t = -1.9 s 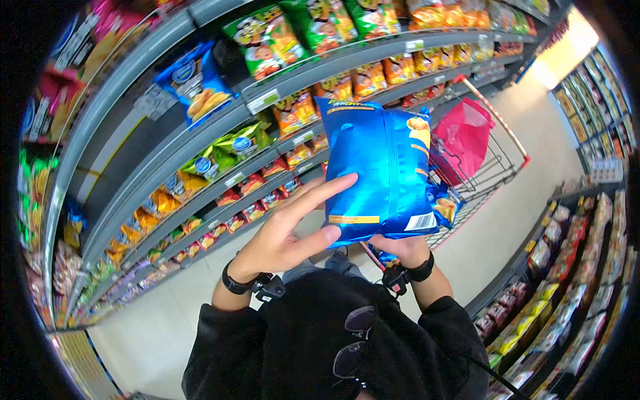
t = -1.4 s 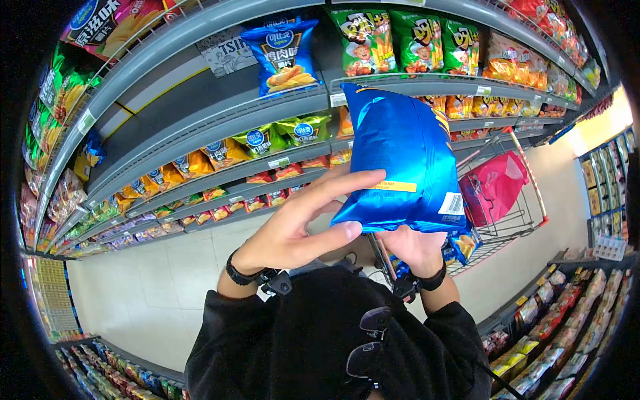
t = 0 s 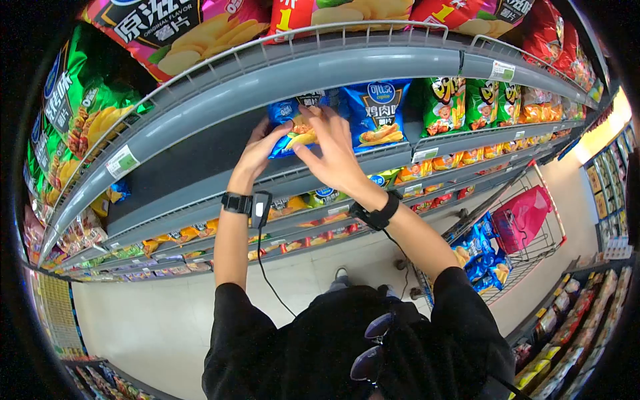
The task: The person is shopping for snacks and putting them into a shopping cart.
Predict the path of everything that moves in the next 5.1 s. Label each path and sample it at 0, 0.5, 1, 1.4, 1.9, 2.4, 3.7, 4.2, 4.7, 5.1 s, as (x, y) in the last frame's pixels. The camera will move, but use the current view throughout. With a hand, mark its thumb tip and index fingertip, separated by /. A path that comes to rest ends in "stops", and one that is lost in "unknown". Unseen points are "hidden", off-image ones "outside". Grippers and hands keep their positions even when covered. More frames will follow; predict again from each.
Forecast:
blue chip bag: (297, 125) (309, 113) (292, 100) (313, 104) (313, 104) (313, 104) (313, 104) (313, 104) (313, 104) hidden
blue chip bag: hidden hidden (539, 265) (520, 265) (517, 261) (561, 255) (433, 219) (388, 201) (414, 187) (424, 190)
left hand: (290, 125)/(288, 115) (311, 122)/(284, 95) (292, 120)/(277, 108) (326, 155)/(314, 123) (449, 247)/(452, 237) (526, 278)/(546, 245) (396, 261)/(408, 201) (353, 230)/(368, 182) (355, 300)/(376, 290) (381, 357)/(389, 350)
right hand: (297, 149)/(306, 109) (311, 144)/(303, 125) (475, 238)/(472, 227) (509, 269)/(515, 269) (504, 263)/(517, 260) (540, 257)/(527, 243) (456, 210)/(416, 194) (424, 191)/(384, 175) (431, 181)/(394, 170) (443, 183)/(409, 172)

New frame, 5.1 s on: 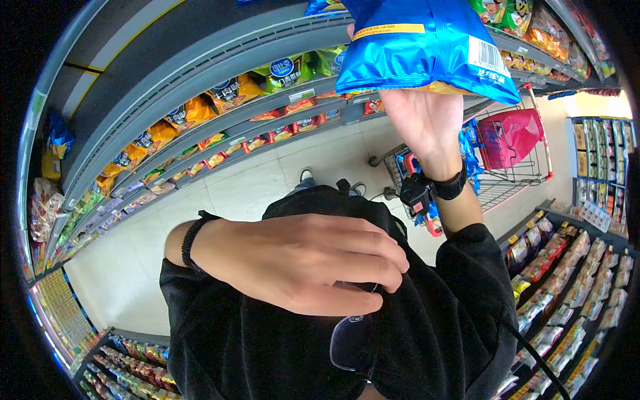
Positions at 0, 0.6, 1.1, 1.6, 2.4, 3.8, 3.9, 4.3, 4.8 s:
blue chip bag: (425, 48) (430, 48) (436, 54) (408, 46) outside outside stops
blue chip bag: hidden hidden hidden hidden hidden (436, 179) (429, 179) (438, 178) (464, 180)
left hand: (362, 309)/(375, 298) (348, 321)/(350, 306) (337, 319)/(349, 307) (295, 172)/(316, 162) outside (400, 124)/(407, 118) (410, 133)/(415, 129) (445, 150)/(449, 149) (440, 222)/(456, 172)
right hand: (450, 49)/(400, 24) (458, 47)/(411, 17) (462, 56)/(429, 29) (457, 54)/(405, 24) outside (440, 179)/(457, 176) (432, 182)/(447, 178) (439, 186)/(450, 181) (486, 211)/(500, 182)

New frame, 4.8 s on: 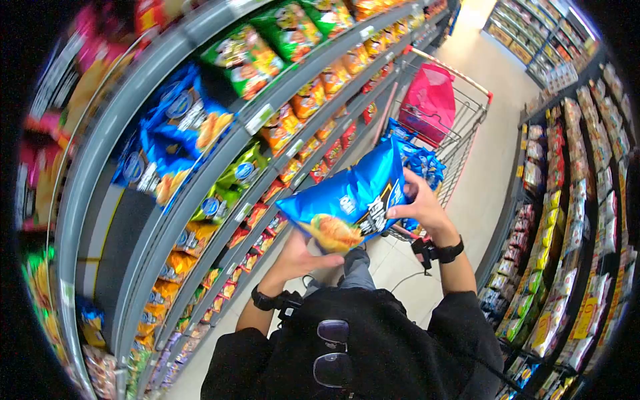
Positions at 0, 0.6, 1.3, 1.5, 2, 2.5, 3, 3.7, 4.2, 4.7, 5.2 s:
blue chip bag: (348, 203) (196, 268) (155, 271) (171, 244) (134, 282) (116, 212) (117, 203) (118, 192) stops
blue chip bag: hidden hidden hidden hidden hidden hidden hidden (391, 199) (403, 201) (419, 197) (411, 176)
left hand: (339, 253)/(327, 207) (185, 335)/(150, 311) (164, 333)/(132, 308) (164, 319)/(131, 291) (132, 294)/(134, 281) (102, 213)/(103, 204) (113, 207)/(107, 200) (139, 250)/(128, 237) (288, 223)/(291, 220) (331, 202)/(334, 199) (385, 224)/(374, 169)
right hand: (385, 211)/(385, 175) (199, 277)/(201, 255) (174, 252)/(166, 249) (167, 245)/(172, 226) (161, 307)/(134, 288) (124, 220)/(114, 198) (121, 214)/(120, 196) (339, 196)/(339, 188) (401, 217)/(428, 200) (420, 206)/(439, 190) (425, 174)/(403, 157)

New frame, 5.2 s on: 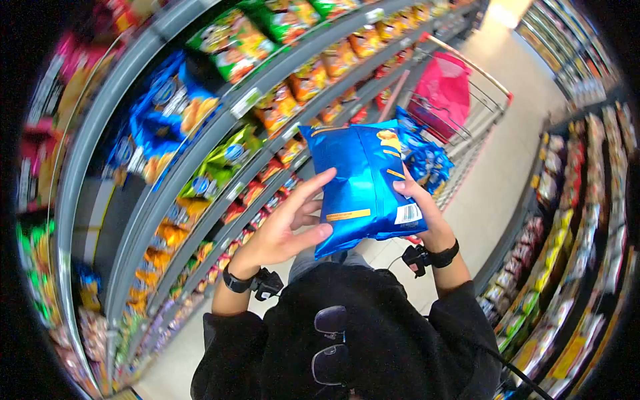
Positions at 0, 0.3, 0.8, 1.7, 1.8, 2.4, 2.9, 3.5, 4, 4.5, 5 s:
blue chip bag: (362, 185) (245, 213) (144, 248) (107, 221) (104, 213) (117, 191) (117, 184) stops
blue chip bag: (393, 156) (393, 156) (393, 156) (393, 156) (393, 156) (393, 156) (393, 156) (396, 152) (406, 144) (318, 144) (140, 226)
left hand: (330, 234)/(328, 170) (248, 271)/(225, 202) (155, 305)/(144, 253) (99, 231)/(108, 219) (94, 223)/(98, 208) (115, 192)/(108, 184) (141, 227)/(133, 213) (272, 201)/(275, 200) (324, 167)/(328, 150) (288, 218)/(263, 155) (139, 290)/(112, 272)
right hand: (395, 180)/(379, 156) (287, 191)/(279, 176) (164, 223)/(177, 203) (112, 233)/(107, 190) (111, 216)/(100, 178) (120, 204)/(108, 176) (259, 198)/(256, 187) (378, 150)/(414, 153) (412, 142)/(410, 135) (331, 138)/(281, 148) (132, 220)/(134, 227)

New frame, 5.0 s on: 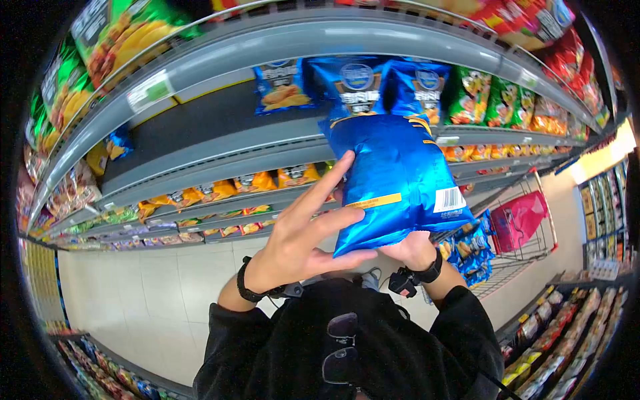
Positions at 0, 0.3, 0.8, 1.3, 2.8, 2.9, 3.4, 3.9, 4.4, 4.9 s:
blue chip bag: (395, 182) (315, 166) (251, 114) (277, 103) (284, 101) stops
blue chip bag: hidden hidden hidden hidden hidden hidden hidden (441, 289) (427, 261) (361, 302)
wire shopping cart with red trim: (492, 237) (492, 237) (492, 237) (492, 237) (469, 255) (464, 259) (440, 269) (443, 261) stops
left hand: (370, 255)/(362, 211) (277, 230)/(261, 188) (244, 121)/(252, 111) (265, 122)/(263, 113) (336, 228)/(342, 216) (327, 235)/(333, 224) (289, 257)/(293, 248) (270, 289)/(273, 278) (258, 305)/(259, 293) (286, 325)/(319, 290)
right hand: (421, 178)/(357, 169) (343, 167)/(314, 156) (261, 128)/(281, 88) (292, 133)/(287, 105) (413, 293)/(415, 290) (404, 297)/(406, 293) (365, 308)/(373, 301) (420, 280)/(434, 273) (436, 278)/(440, 275) (417, 303)/(427, 304)

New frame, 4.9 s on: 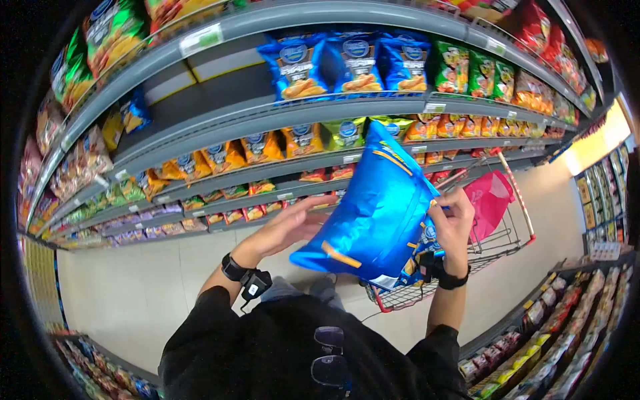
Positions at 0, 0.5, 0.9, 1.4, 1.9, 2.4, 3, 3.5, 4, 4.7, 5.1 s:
blue chip bag: (372, 212) (203, 179) (156, 182) (135, 182) (160, 141) (206, 90) (248, 74) (242, 65) stops
blue chip bag: hidden hidden hidden hidden hidden hidden hidden hidden (425, 275) (446, 255) (431, 217)
left hand: (306, 213)/(333, 197) (177, 200)/(191, 174) (119, 189)/(146, 174) (103, 191)/(126, 175) (128, 173)/(138, 150) (197, 88)/(193, 69) (236, 66)/(230, 59) (223, 92)/(220, 71) (313, 219)/(318, 218) (386, 235)/(387, 232) (421, 215)/(425, 184)
right hand: (424, 206)/(434, 204) (202, 174)/(224, 123) (142, 177)/(156, 135) (119, 180)/(130, 140) (147, 162)/(168, 144) (213, 102)/(234, 90) (253, 122)/(254, 104) (302, 190)/(304, 178) (410, 276)/(420, 275) (449, 259)/(451, 261) (447, 253)/(447, 252)

